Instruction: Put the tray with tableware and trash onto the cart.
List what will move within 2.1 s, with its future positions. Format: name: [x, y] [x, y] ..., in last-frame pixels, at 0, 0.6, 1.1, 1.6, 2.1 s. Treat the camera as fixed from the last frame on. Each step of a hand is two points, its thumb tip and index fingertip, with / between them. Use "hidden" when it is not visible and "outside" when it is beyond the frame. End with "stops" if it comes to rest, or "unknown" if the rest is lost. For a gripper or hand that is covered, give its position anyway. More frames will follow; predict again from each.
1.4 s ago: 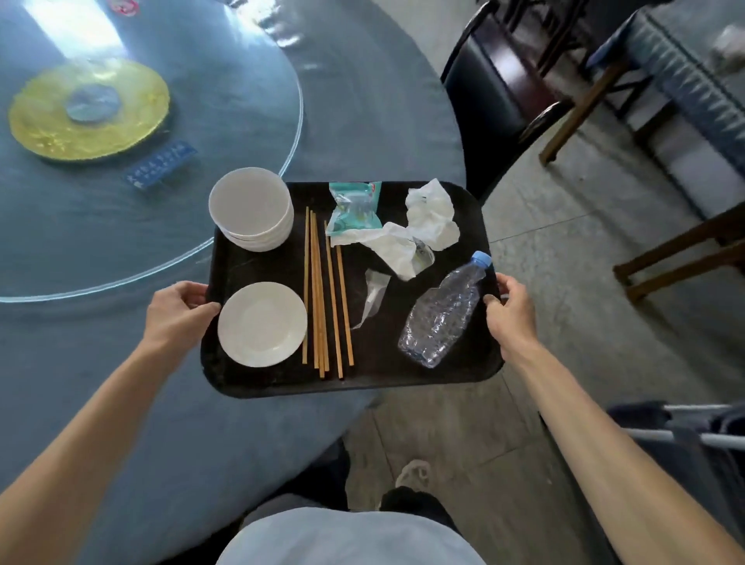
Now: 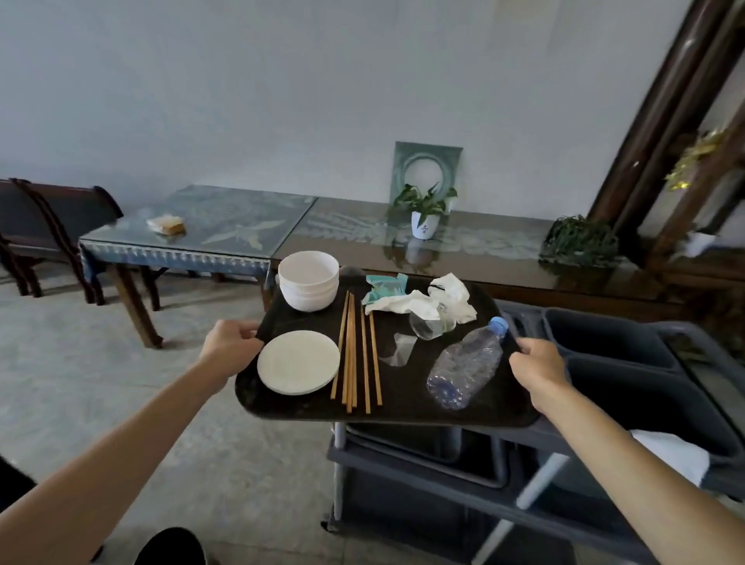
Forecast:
black tray with tableware and trash: [384, 350] [433, 327] [427, 332] stops
left hand: [259, 352]/[277, 333] [352, 284]/[355, 305] [333, 282]/[353, 316] [329, 286]/[345, 317] [330, 293]/[347, 316]
right hand: [520, 358]/[509, 348] [543, 334]/[543, 339] [547, 328]/[517, 341] [541, 329]/[515, 347] [547, 338]/[521, 356]

